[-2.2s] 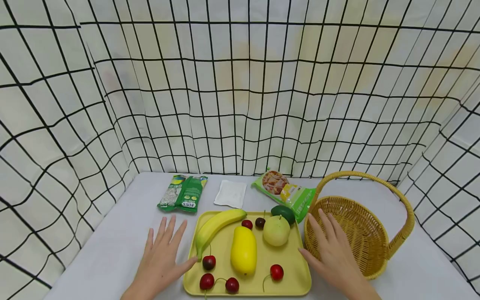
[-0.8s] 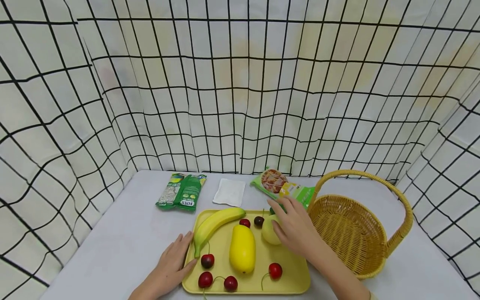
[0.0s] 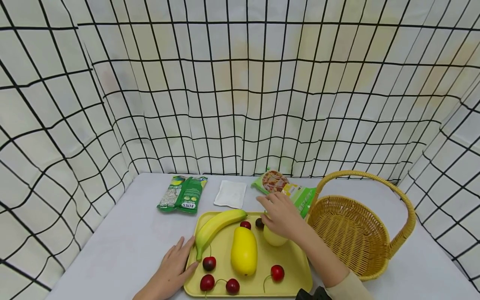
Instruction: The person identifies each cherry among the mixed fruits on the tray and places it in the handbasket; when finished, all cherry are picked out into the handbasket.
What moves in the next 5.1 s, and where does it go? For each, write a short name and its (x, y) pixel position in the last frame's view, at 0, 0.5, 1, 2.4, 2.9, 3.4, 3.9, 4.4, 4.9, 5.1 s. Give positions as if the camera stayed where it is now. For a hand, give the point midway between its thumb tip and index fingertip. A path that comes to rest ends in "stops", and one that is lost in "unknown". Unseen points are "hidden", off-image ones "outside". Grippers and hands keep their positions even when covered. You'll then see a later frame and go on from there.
dark blackish-red cherry: (260, 223) (260, 223) hidden hidden hidden hidden (252, 202) (260, 204) (275, 206) (284, 207)
right hand: (250, 206) (246, 212) (248, 218) (246, 223) (244, 218) (242, 210) (242, 202) (250, 203) (264, 206) (272, 206)

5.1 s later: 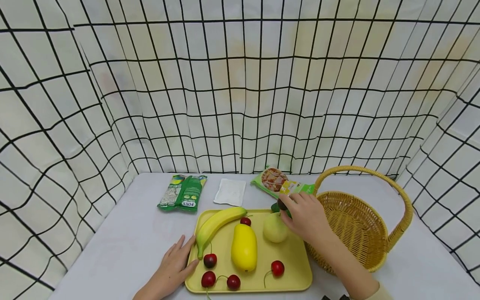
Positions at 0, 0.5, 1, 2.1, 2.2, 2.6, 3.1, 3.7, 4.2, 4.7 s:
dark blackish-red cherry: (283, 203) (302, 212) (319, 215) (318, 223) stops
right hand: (271, 203) (290, 212) (307, 214) (308, 223) (308, 223) (308, 224) (307, 222) (301, 219) (285, 218) (265, 219)

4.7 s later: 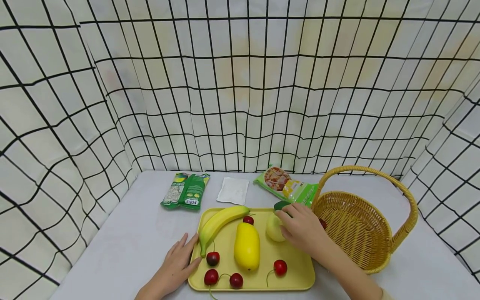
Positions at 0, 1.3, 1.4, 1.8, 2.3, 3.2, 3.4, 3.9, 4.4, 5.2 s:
red cherry: (248, 221) (247, 221) (247, 221) (247, 222) (247, 221) hidden hidden (249, 216) (252, 212) (283, 205)
right hand: (268, 218) (239, 222) (238, 222) (239, 222) (238, 221) (238, 220) (238, 219) (238, 216) (244, 209) (273, 206)

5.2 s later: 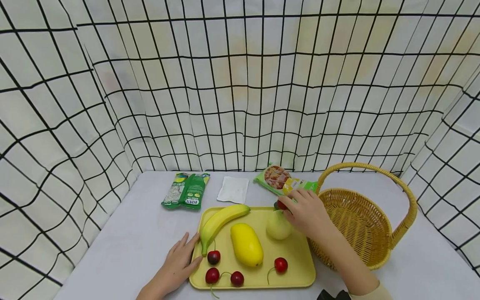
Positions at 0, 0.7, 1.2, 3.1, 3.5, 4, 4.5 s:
red cherry: (283, 203) (314, 212) (326, 216) (331, 223) stops
right hand: (272, 205) (304, 212) (315, 217) (322, 222) (315, 220) (300, 218) (278, 221)

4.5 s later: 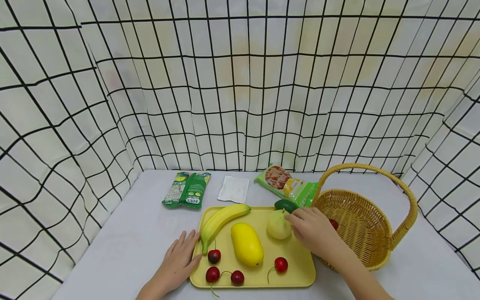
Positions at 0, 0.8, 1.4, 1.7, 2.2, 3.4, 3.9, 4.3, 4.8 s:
right hand: (279, 221) (249, 232) (234, 240) (229, 243) (223, 248) (206, 255) stops

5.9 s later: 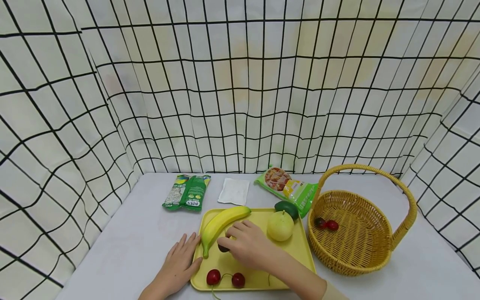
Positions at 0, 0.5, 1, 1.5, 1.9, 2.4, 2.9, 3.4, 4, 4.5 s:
red and black cherry: (223, 246) (234, 236) (246, 228) (264, 223) (278, 220) (296, 217) (313, 216) (328, 217) (339, 220) (345, 227)
right hand: (216, 244) (226, 234) (238, 229) (254, 224) (268, 220) (286, 218) (302, 217) (317, 217) (328, 220) (333, 227)

